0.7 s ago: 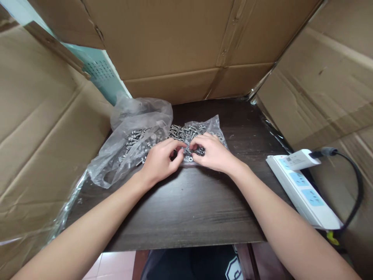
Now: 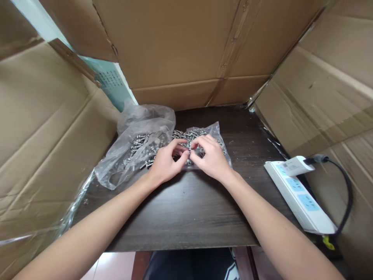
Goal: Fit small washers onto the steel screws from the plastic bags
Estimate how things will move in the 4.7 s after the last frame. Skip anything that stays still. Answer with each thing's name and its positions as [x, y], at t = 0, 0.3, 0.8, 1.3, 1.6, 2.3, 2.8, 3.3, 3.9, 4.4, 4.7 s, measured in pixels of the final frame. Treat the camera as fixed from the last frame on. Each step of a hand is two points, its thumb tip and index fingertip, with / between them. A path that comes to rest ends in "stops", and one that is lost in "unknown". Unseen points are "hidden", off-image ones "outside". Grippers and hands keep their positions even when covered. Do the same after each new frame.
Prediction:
right hand: [193, 151]/[193, 152] [192, 147]/[191, 150] [189, 147]/[190, 145] [190, 146]/[188, 143] [192, 146]/[188, 143] [193, 152]/[188, 143] [192, 149]/[188, 144] [191, 153]/[188, 143] [190, 150]/[189, 142] [191, 148]/[191, 145] [190, 149]/[189, 146]

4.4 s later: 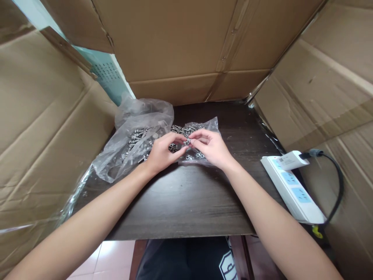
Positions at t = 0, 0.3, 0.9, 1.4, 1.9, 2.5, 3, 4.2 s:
right hand: [189, 142]/[189, 139] [188, 143]/[187, 141] [189, 145]/[186, 145] [189, 140]/[194, 150] [189, 144]/[188, 145] [188, 141]/[187, 143] [191, 145]/[187, 141] [189, 140]/[192, 149]

